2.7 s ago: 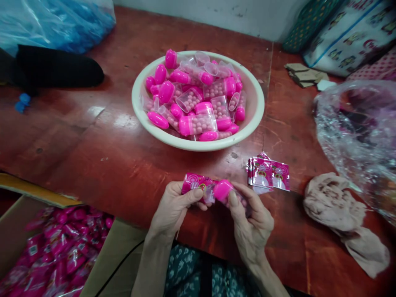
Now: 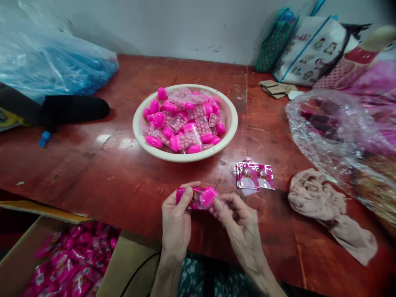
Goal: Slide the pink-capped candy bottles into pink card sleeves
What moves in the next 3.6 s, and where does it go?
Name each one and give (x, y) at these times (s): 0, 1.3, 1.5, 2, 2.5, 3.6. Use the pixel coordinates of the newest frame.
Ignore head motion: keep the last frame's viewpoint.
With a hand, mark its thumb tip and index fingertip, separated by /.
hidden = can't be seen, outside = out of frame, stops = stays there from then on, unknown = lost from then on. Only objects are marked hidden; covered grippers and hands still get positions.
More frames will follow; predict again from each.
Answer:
pink-capped candy bottle: (215, 202) (216, 209) (216, 207) (219, 201) (222, 198) (236, 204)
pink printed sleeve: (191, 198) (193, 197) (194, 195) (194, 190) (203, 178) (218, 181)
left hand: (193, 187)/(198, 183) (197, 196)/(198, 193) (195, 193)/(195, 191) (202, 189)/(196, 177) (211, 183)/(215, 184) (226, 195)/(230, 195)
right hand: (218, 202)/(215, 206) (212, 216)/(206, 197) (211, 213)/(208, 194) (212, 206)/(211, 196) (217, 203)/(214, 195) (232, 204)/(227, 200)

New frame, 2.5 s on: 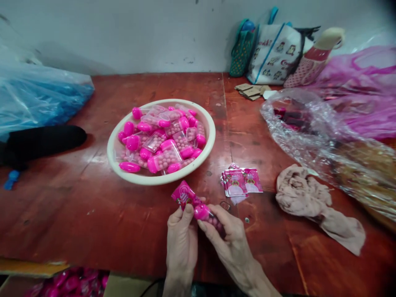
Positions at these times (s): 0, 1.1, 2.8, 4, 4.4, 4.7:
pink-capped candy bottle: (208, 216) (222, 221) hidden (218, 211) (218, 214) hidden
pink printed sleeve: (186, 198) (201, 200) (193, 210) (196, 218) (196, 217) (195, 210)
left hand: (194, 202)/(200, 201) (210, 214)/(215, 213) (191, 205)/(203, 204) (190, 216)/(186, 217) (187, 214)/(191, 219) (190, 216)/(179, 216)
right hand: (203, 223)/(199, 214) (218, 222)/(214, 217) unknown

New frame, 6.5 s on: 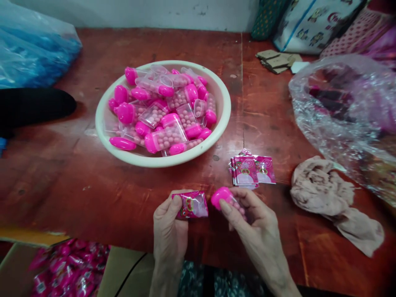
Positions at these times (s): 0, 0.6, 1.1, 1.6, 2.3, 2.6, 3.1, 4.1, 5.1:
pink-capped candy bottle: (229, 203) (228, 191) (228, 191) (228, 191) (228, 191) (228, 191) (228, 191) (221, 207) (223, 213)
left hand: (179, 196)/(185, 194) (184, 206)/(190, 201) (175, 197)/(183, 191) (178, 197)/(186, 192) (176, 195)/(181, 193) (180, 197)/(189, 200) (184, 196)/(189, 195) (180, 198)/(188, 194) (185, 197)/(189, 191)
right hand: (221, 203)/(222, 198) (204, 208)/(201, 200) (211, 204)/(209, 193) (221, 199)/(213, 192) (218, 203)/(211, 194) (198, 221)/(195, 225) (194, 212)/(196, 212) (210, 210)/(208, 207) (208, 219)/(204, 213)

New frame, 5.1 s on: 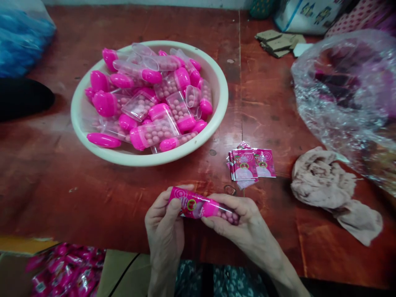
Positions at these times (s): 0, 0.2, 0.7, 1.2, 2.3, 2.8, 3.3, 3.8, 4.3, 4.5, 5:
pink-capped candy bottle: (221, 212) (221, 210) (234, 227) (230, 227) (231, 202) (231, 202) (234, 202) (237, 203) (224, 215) (225, 216) (223, 213)
pink printed sleeve: (188, 204) (184, 197) (195, 205) (196, 213) (199, 212) (195, 208) (195, 210) (186, 206) (191, 208) (194, 208) (194, 202)
left hand: (179, 198)/(184, 190) (189, 198)/(178, 180) (191, 192)/(195, 184) (198, 201)/(205, 191) (191, 198)/(204, 192) (190, 196)/(197, 196) (188, 198)/(199, 200) (179, 193)/(187, 191) (190, 198)/(196, 195) (193, 198)/(199, 195) (197, 196)/(196, 187)
right hand: (205, 220)/(201, 213) (206, 216)/(203, 205) (216, 232)/(215, 221) (217, 233)/(212, 215) (217, 210)/(204, 202) (213, 208)/(210, 194) (221, 203)/(212, 193) (227, 204)/(226, 203) (208, 221)/(208, 210) (207, 227)/(207, 208) (208, 221)/(210, 215)

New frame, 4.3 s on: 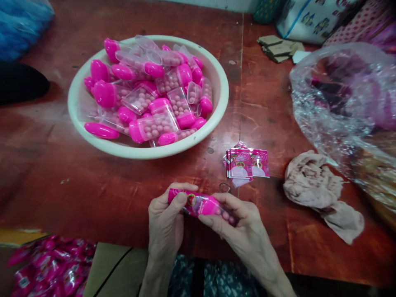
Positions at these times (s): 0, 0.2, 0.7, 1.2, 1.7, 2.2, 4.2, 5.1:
pink-capped candy bottle: (218, 210) (219, 211) (218, 208) (225, 214) (241, 224) (253, 236) hidden hidden
pink printed sleeve: (187, 202) (189, 202) (190, 196) (199, 189) (220, 197) (224, 207) hidden hidden
left hand: (186, 192)/(192, 190) (189, 192)/(195, 191) (193, 191)/(192, 183) (213, 197)/(214, 189) (239, 211)/(244, 201) (256, 232)/(264, 220) unknown
right hand: (202, 216)/(203, 205) (201, 221)/(202, 203) (202, 215)/(204, 210) (210, 228)/(212, 221) (229, 243)/(230, 211) (227, 240)/(225, 242) (314, 199)/(303, 192) (246, 165)/(241, 162)

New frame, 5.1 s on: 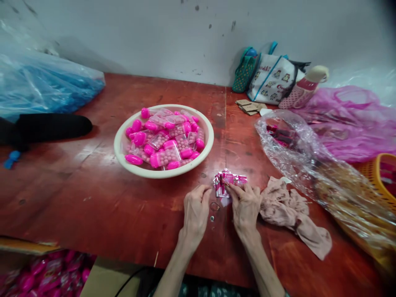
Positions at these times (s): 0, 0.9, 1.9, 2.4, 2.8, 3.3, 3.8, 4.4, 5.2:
pink printed sleeve: (227, 182) (210, 203) (191, 212) (158, 204) (145, 201) (144, 201) (155, 201) (157, 199) (161, 190)
pink-capped candy bottle: hidden hidden hidden hidden (183, 139) (177, 193) (181, 197) (183, 201) (187, 200)
left hand: (210, 190)/(214, 190) (216, 193)/(214, 197) (177, 194)/(181, 196) (147, 194)/(149, 196) (129, 193)/(131, 194) (126, 195)/(128, 195) (143, 197)/(146, 194) (160, 194)/(159, 187) (173, 192)/(172, 186)
right hand: (228, 186)/(226, 184) (220, 201)/(215, 208) (197, 205)/(198, 218) (190, 164)/(191, 176) (180, 150)/(179, 134) (169, 189)/(188, 175) (176, 191)/(193, 183) (174, 195)/(196, 190) (182, 196)/(189, 196)

